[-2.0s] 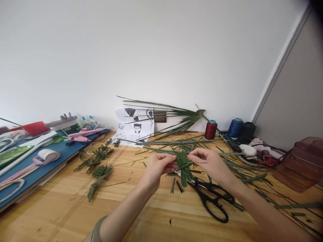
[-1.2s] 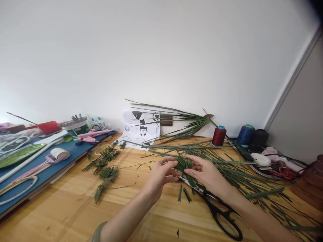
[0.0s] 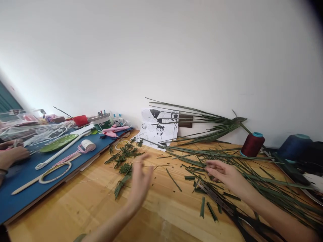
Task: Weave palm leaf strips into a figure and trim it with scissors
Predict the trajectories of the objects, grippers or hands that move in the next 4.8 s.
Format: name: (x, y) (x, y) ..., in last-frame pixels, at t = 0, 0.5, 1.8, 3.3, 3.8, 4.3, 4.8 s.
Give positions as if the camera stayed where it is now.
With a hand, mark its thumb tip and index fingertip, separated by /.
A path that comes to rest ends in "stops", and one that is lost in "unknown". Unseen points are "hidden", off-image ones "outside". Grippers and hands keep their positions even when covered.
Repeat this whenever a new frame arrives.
woven palm leaf figure: (155, 168) (136, 164) stops
long palm leaf strip: (212, 167) (212, 167) (203, 138) (214, 198) (206, 196) (212, 195) (210, 197)
left hand: (151, 165)/(148, 154) (200, 184)/(198, 171) (188, 134)/(192, 135) (236, 200)/(216, 194) (223, 195)/(207, 191) (224, 190)/(218, 187) (224, 193)/(216, 193)
right hand: (208, 168)/(204, 164) (246, 188)/(244, 176) (273, 181)/(266, 170) (226, 176)/(233, 191) (226, 175)/(231, 186) (219, 181)/(224, 196) (223, 183)/(224, 199)

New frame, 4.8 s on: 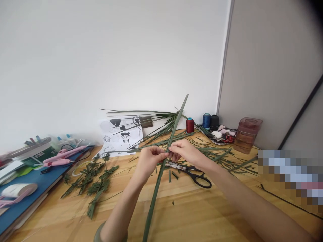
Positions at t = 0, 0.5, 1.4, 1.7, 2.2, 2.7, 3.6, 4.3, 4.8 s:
long palm leaf strip: (165, 160) (167, 159) (168, 160) (168, 157) (166, 153) (168, 153) (167, 155) stops
left hand: (169, 153)/(167, 156) (169, 152)/(169, 156) (171, 151)/(174, 155) (171, 151)/(172, 154) (168, 150)/(167, 153) (171, 153)/(169, 150) (169, 152)/(167, 162) (166, 152)/(166, 159) (171, 149)/(169, 155)
right hand: (168, 148)/(170, 156) (166, 149)/(172, 155) (166, 147)/(170, 153) (167, 147)/(169, 151) (169, 147)/(172, 151) (173, 148)/(174, 153) (170, 144)/(176, 150) (171, 150)/(175, 154) (169, 143)/(168, 148)

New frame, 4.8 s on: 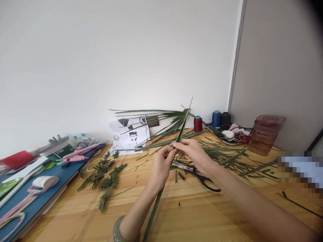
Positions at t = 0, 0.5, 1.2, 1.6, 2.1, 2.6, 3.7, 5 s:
long palm leaf strip: (172, 157) (171, 157) (174, 157) (177, 161) (175, 161) (166, 156) (165, 153) (168, 154)
left hand: (176, 149)/(175, 155) (173, 146)/(176, 154) (180, 150)/(177, 156) (184, 157)/(179, 162) (179, 162)/(176, 165) (170, 155)/(165, 159) (171, 147)/(167, 153) (167, 150)/(174, 144)
right hand: (174, 143)/(174, 148) (175, 143)/(174, 142) (178, 141)/(177, 145) (200, 122)/(197, 122) (209, 117)/(205, 119) (210, 117)/(206, 120) (174, 146)/(174, 148) (176, 146)/(175, 143)

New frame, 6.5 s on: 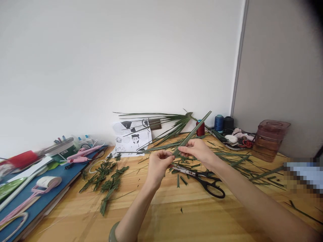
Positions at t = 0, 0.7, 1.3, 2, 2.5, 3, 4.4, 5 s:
long palm leaf strip: (173, 157) (173, 157) (162, 158) (156, 139) (154, 145) (155, 143) (150, 147) (154, 143)
left hand: (176, 156)/(174, 157) (177, 155)/(176, 157) (168, 155)/(169, 157) (155, 143)/(149, 143) (163, 148)/(163, 148) (165, 149)/(164, 149) (172, 153)/(172, 154) (161, 146)/(160, 146)
right hand: (178, 148)/(180, 150) (178, 149)/(179, 153) (200, 125)/(202, 121) (179, 154)/(181, 163) (181, 151)/(178, 153) (180, 158)/(178, 155) (178, 155)/(177, 157) (177, 165)/(177, 166)

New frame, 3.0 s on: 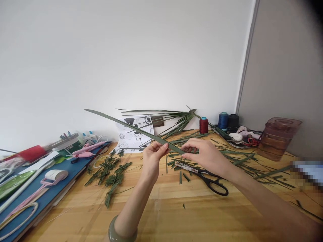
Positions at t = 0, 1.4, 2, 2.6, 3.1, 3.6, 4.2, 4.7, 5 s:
long palm leaf strip: (158, 140) (154, 143) (157, 140) (165, 144) (166, 142) (158, 143) (146, 140) (155, 127) (165, 125)
black-handled scissors: (200, 173) (200, 173) (200, 173) (200, 173) (200, 173) (200, 173) (200, 173) (203, 180) (202, 182)
left hand: (168, 145)/(168, 146) (175, 150)/(175, 150) (164, 143)/(164, 143) (175, 151)/(173, 149) (175, 151)/(173, 149) (176, 152)/(174, 151) (172, 148)/(170, 148) (171, 154)/(169, 153) (167, 165)/(164, 165)
right hand: (183, 155)/(182, 152) (182, 152)/(181, 154) (180, 162)/(181, 163) (180, 157)/(176, 150) (178, 159)/(177, 160) (180, 157)/(180, 163) (216, 190)/(210, 181) (215, 189)/(215, 187) (223, 189)/(212, 183)

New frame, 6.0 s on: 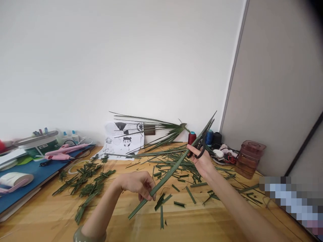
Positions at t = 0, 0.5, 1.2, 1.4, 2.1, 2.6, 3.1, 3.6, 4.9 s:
long palm leaf strip: (178, 163) (177, 166) (162, 156) (165, 161) (166, 154) (169, 155) (163, 161) (164, 162) (165, 162)
black-handled scissors: (202, 138) (201, 144) (194, 180) (189, 180) (181, 167) (177, 174) (170, 171) (171, 172) hidden
left hand: (152, 202)/(157, 200) (178, 174)/(178, 178) (161, 161)/(162, 163) (163, 165)/(164, 168) (171, 162)/(172, 163) (162, 158)/(162, 158) (162, 160)/(160, 160) (163, 162)/(162, 162) (162, 162)/(160, 163)
right hand: (191, 144)/(188, 141) (181, 156)/(184, 158) (189, 185)/(196, 189) (185, 187)/(190, 189) (182, 180)/(191, 189) (178, 191)/(185, 193) (176, 188)/(178, 197) (176, 188)/(181, 198) unknown

